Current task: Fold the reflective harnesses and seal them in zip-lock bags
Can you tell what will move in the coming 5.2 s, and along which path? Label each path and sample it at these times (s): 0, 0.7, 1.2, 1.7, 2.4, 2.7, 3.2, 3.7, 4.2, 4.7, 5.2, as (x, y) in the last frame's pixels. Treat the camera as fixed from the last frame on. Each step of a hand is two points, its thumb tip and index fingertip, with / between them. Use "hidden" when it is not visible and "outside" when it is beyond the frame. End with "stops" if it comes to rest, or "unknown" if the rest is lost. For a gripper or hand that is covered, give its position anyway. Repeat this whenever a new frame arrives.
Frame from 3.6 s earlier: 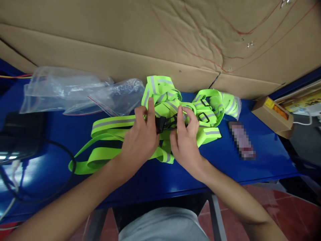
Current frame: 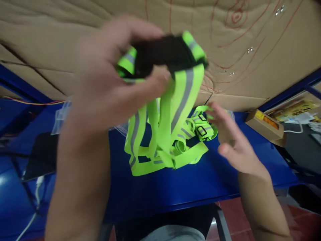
neon green reflective harness: (160, 107) (184, 131) (177, 123) (173, 120) (173, 126) (174, 126) (162, 119) (170, 125) (161, 117) (161, 115) (156, 115)
left hand: (172, 79)/(171, 51) (188, 127)/(191, 105) (158, 80)/(174, 85) (160, 88)/(163, 88) (167, 89)/(178, 93) (161, 84)/(177, 84) (134, 69)/(146, 67) (142, 74)/(153, 70) (100, 57)/(106, 51) (127, 67)/(129, 67) (101, 53)/(121, 55)
right hand: (215, 151)/(212, 107) (209, 86)/(194, 76) (219, 106)/(184, 76) (193, 105)/(184, 75) (191, 111)/(183, 81) (182, 104)/(186, 82) (182, 98)/(186, 80) (175, 101)/(176, 94) (178, 106)/(177, 90) (180, 110)/(177, 96) (180, 120)/(165, 106)

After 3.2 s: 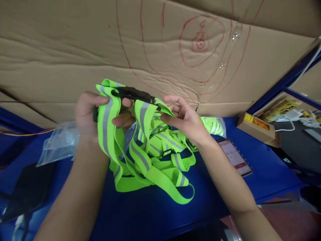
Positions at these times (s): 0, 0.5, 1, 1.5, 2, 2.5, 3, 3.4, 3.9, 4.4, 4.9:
neon green reflective harness: (141, 141) (151, 145) (143, 137) (140, 138) (136, 137) (118, 128) (132, 120) (143, 143) (151, 146) (157, 151) (161, 142)
left hand: (109, 100)/(120, 98) (119, 102)/(128, 98) (78, 94)/(82, 89) (102, 100)/(103, 100) (80, 90)/(96, 90) (2, 73)/(55, 54) unknown
right hand: (159, 119)/(163, 101) (152, 122)/(156, 114) (159, 125)/(157, 110) (157, 130)/(156, 116) (158, 140)/(146, 127) (150, 151)/(142, 134) (154, 127)/(155, 121) (171, 132)/(153, 106) (169, 106)/(162, 111) (177, 112)/(173, 113) (173, 105)/(169, 103)

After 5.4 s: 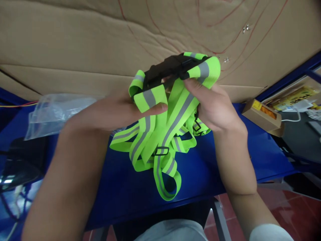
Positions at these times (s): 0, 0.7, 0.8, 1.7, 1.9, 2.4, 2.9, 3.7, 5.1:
neon green reflective harness: (166, 120) (169, 123) (168, 123) (156, 129) (157, 130) (167, 123) (165, 125) (177, 123) (168, 126)
left hand: (167, 110)/(170, 95) (188, 100)/(178, 84) (191, 102)/(184, 91) (171, 107)/(180, 81) (176, 104)/(178, 76) (190, 117)/(192, 109) (182, 125)/(183, 114) (194, 136)/(209, 125) (187, 116)/(186, 116)
right hand: (182, 75)/(177, 87) (192, 59)/(174, 78) (195, 58)/(175, 75) (159, 89)/(148, 72) (157, 90)/(158, 51) (180, 67)/(189, 91) (179, 74)/(172, 90) (181, 78)/(193, 96) unknown

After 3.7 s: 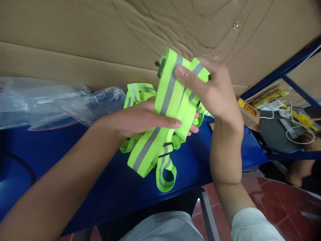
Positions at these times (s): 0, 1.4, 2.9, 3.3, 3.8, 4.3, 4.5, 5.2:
neon green reflective harness: (168, 114) (158, 118) (157, 99) (109, 51) (43, 7) (85, 24) (156, 91) (184, 101)
left hand: (185, 128)/(199, 118) (178, 108)/(177, 109) (164, 75)/(167, 82) (99, 18)/(114, 25) unknown

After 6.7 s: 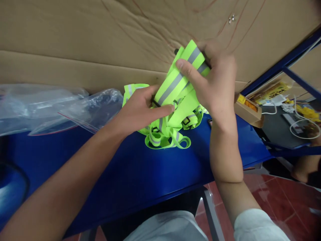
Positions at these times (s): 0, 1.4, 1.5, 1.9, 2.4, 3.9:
neon green reflective harness: (178, 94) (175, 105) (173, 101) (177, 98) (172, 102) (160, 107)
left hand: (178, 109)/(174, 99) (170, 133)/(175, 125) (169, 129)/(174, 123) (181, 127)/(181, 110) (185, 126)/(181, 109) (175, 119)/(175, 109)
right hand: (178, 59)/(182, 58) (168, 62)/(175, 74) (168, 64)/(175, 72) (172, 60)/(177, 72) (158, 67)/(167, 78) (143, 103)/(152, 92)

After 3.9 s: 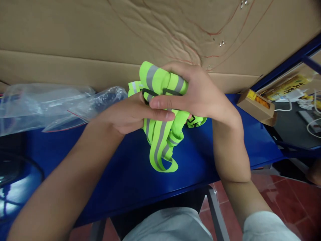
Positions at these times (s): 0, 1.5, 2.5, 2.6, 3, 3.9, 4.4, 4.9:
neon green reflective harness: (163, 104) (146, 73) (150, 132) (149, 136) (149, 136) (141, 135) (152, 147) (146, 147)
left hand: (179, 116)/(179, 105) (156, 66)/(151, 62) (145, 129)/(142, 118) (145, 132)/(138, 113) (143, 133)/(140, 122) (136, 131)/(131, 119) (147, 134)/(149, 130) (145, 135)/(148, 129)
right hand: (145, 99)/(155, 88) (147, 65)/(150, 61) (154, 136)/(152, 114) (156, 141)/(153, 124) (165, 135)/(161, 130) (166, 144)/(160, 142) (176, 123)/(169, 128) (166, 149)/(167, 147)

